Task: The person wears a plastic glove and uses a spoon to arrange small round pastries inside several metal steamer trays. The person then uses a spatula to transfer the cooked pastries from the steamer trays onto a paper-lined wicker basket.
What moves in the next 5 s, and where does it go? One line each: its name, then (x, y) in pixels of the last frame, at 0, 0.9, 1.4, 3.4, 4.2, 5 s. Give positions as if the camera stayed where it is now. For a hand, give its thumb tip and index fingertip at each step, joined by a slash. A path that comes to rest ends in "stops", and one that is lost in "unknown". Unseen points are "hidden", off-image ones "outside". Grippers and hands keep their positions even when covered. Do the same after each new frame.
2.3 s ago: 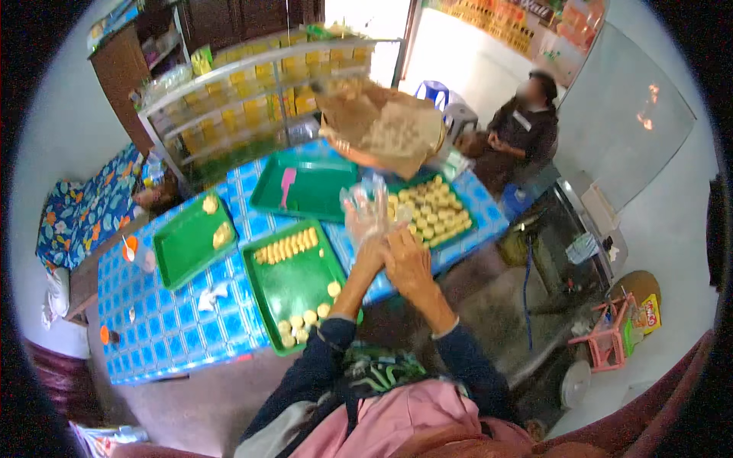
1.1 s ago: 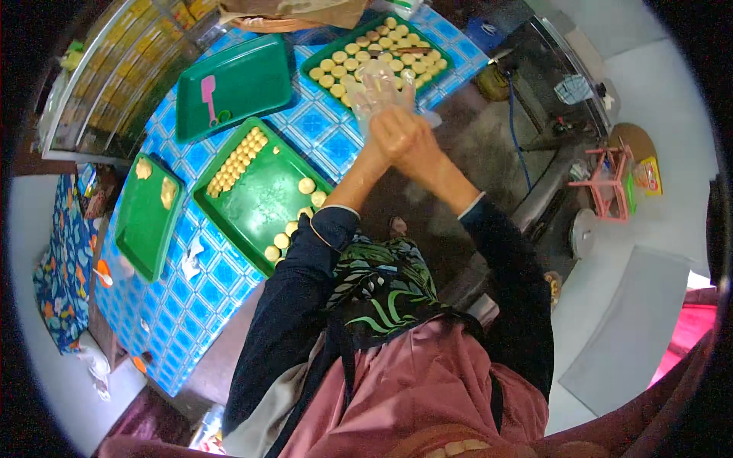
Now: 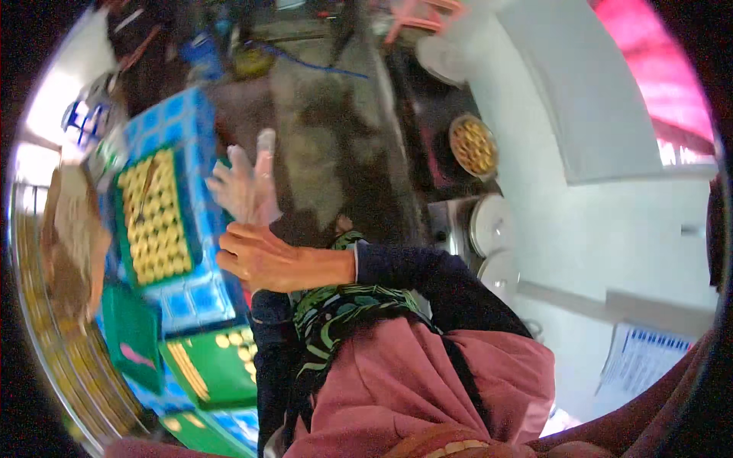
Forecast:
metal spoon: (145, 189) (145, 189) (145, 189) (145, 189) hidden (481, 170)
left hand: (258, 184)/(215, 177) (353, 60)/(364, 68) (294, 26)/(301, 33) (400, 260)/(396, 262) (381, 270)/(375, 272) (467, 145)/(463, 148)
right hand: (236, 272)/(233, 262) (360, 135)/(356, 127) (330, 44)/(332, 45) (164, 285)/(161, 291) (183, 362)/(175, 369) (478, 173)/(481, 175)

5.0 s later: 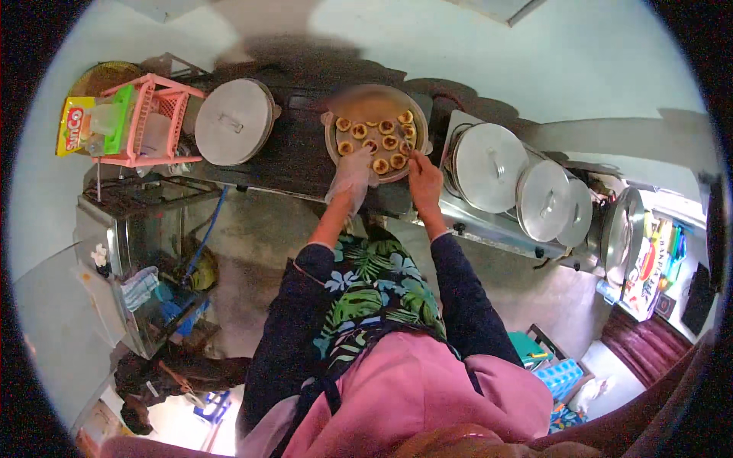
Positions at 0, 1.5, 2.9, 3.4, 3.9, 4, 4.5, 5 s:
metal spoon: (410, 153) (394, 162) (422, 156) (428, 152) (410, 132) (404, 120) (381, 116) (365, 123)
left hand: (367, 156)/(368, 153) (359, 164)/(356, 163) (383, 158)/(383, 153) (395, 139)/(393, 137) (384, 128)/(383, 124) (383, 126)/(382, 122) (368, 126)/(367, 121) (351, 135)/(350, 128)
right hand: (412, 160)/(416, 151) (397, 175)/(401, 168) (424, 172)/(427, 166) (428, 162)/(432, 154) (411, 146)/(416, 139) (405, 134)/(410, 127) (385, 131)/(389, 124) (370, 138)/(374, 130)

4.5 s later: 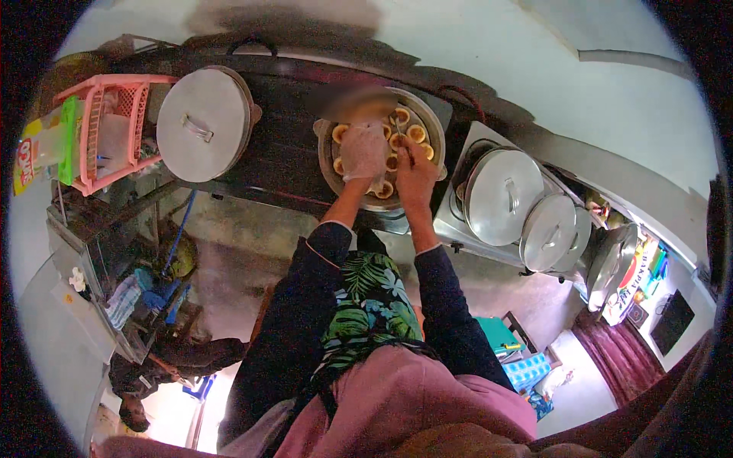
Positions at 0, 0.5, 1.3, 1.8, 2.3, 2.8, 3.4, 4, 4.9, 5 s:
metal spoon: (399, 131) (379, 140) (374, 178) (387, 201) (390, 210) (405, 210) (403, 213) (418, 208) (429, 187) (399, 168)
small round pastry: (384, 189) (384, 189) (384, 189) (384, 189) (364, 186) (366, 183) (357, 182) stops
left hand: (378, 134)/(377, 128) (356, 143)/(354, 133) (312, 172)/(310, 162) (333, 180)/(333, 169) (358, 188)/(351, 179) (360, 180)/(358, 171) (380, 189)/(376, 178) (399, 186)/(394, 176) (374, 195)/(367, 184) (352, 205)/(346, 193)
right hand: (401, 149)/(406, 139) (382, 158)/(387, 147) (380, 193)/(383, 180) (395, 226)/(396, 215) (400, 239)/(401, 229) (406, 230)/(409, 220) (405, 233)/(409, 223) (424, 234)/(427, 224) (428, 207)/(428, 193) (407, 200)/(404, 190)

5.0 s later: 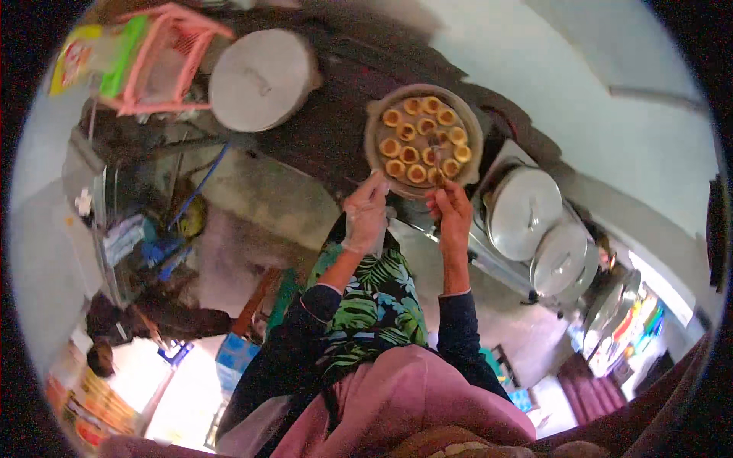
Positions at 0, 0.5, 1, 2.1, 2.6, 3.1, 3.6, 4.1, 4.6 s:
metal spoon: (438, 160) (237, 76) (354, 85) (297, 78) (295, 68) (300, 73) (278, 82) (279, 91) (293, 94)
round aluminium lid: (260, 80) (256, 80) (350, 100) (332, 94) stops
small round pastry: hidden hidden (285, 71) (272, 64) (275, 86) (284, 74) stops
small round pastry: hidden hidden (250, 68) (250, 68) (250, 68) (250, 68) (239, 62) (232, 60) (232, 60)
left hand: (387, 186)/(382, 174) (283, 199)/(280, 188) (226, 172)/(228, 164) (289, 105)/(289, 101) (267, 108)/(264, 102) (282, 100)/(280, 93) (264, 101)/(261, 100) (272, 115)/(266, 106) (270, 119)/(270, 116)
right hand: (440, 191)/(438, 182) (258, 84)/(270, 78) (363, 101)/(378, 105) (309, 89)/(306, 82) (309, 83)/(309, 75) (309, 84)/(312, 77) (292, 89)/(297, 84) (289, 99)/(293, 93) (304, 106)/(308, 99)

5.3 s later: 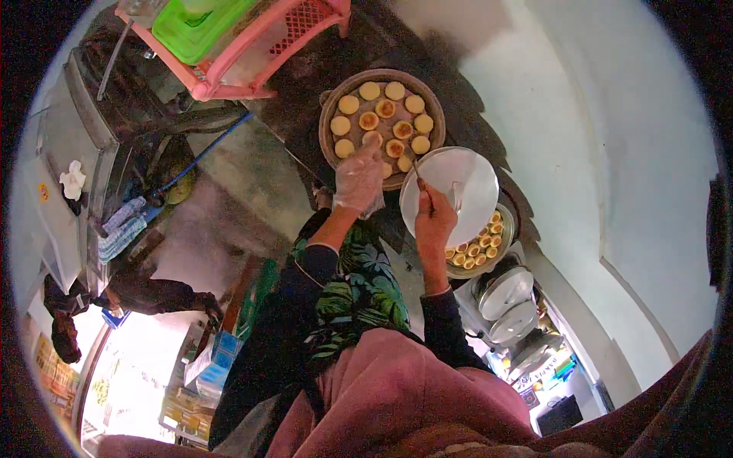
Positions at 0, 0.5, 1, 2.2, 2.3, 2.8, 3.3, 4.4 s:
metal spoon: (416, 172) (422, 158) (428, 138) (402, 133) (397, 129) (379, 136) (363, 147) (384, 186)
left hand: (377, 163)/(375, 151) (385, 140)/(380, 125) (389, 133)/(389, 117) (354, 126)/(349, 109) (351, 132)/(346, 121) (338, 141)/(334, 126) (324, 149)/(325, 145) (342, 164)/(339, 150)
right hand: (425, 194)/(424, 181) (428, 177)/(430, 168) (432, 152)/(434, 145) (404, 144)/(406, 136) (401, 140)/(404, 132) (390, 150)/(393, 143) (378, 162)/(380, 153) (391, 202)/(394, 195)

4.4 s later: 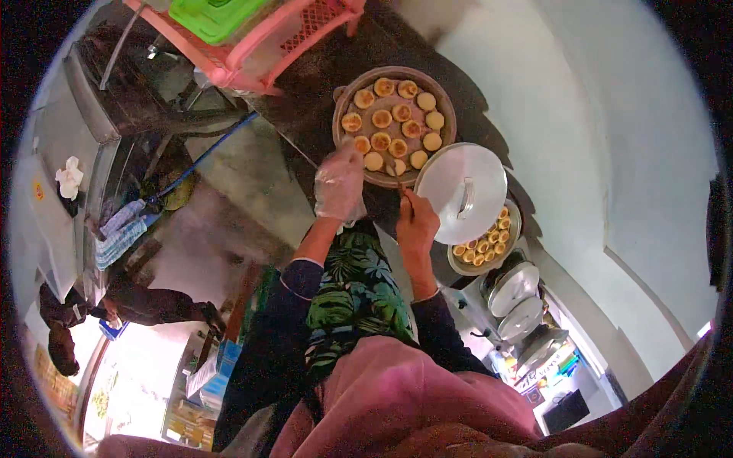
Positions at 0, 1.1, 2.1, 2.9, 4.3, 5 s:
metal spoon: (399, 183) (411, 196) (428, 175) (449, 170) (435, 143) (443, 130)
left hand: (355, 162)/(351, 148) (370, 164)/(368, 148) (402, 174)/(400, 169) (405, 175)/(403, 168) (405, 142)/(402, 130) (390, 141)/(389, 127)
right hand: (406, 198)/(408, 192) (420, 207)/(421, 198) (437, 202)/(437, 188) (458, 198)/(457, 189) (440, 158)/(442, 149) (448, 143)/(450, 135)

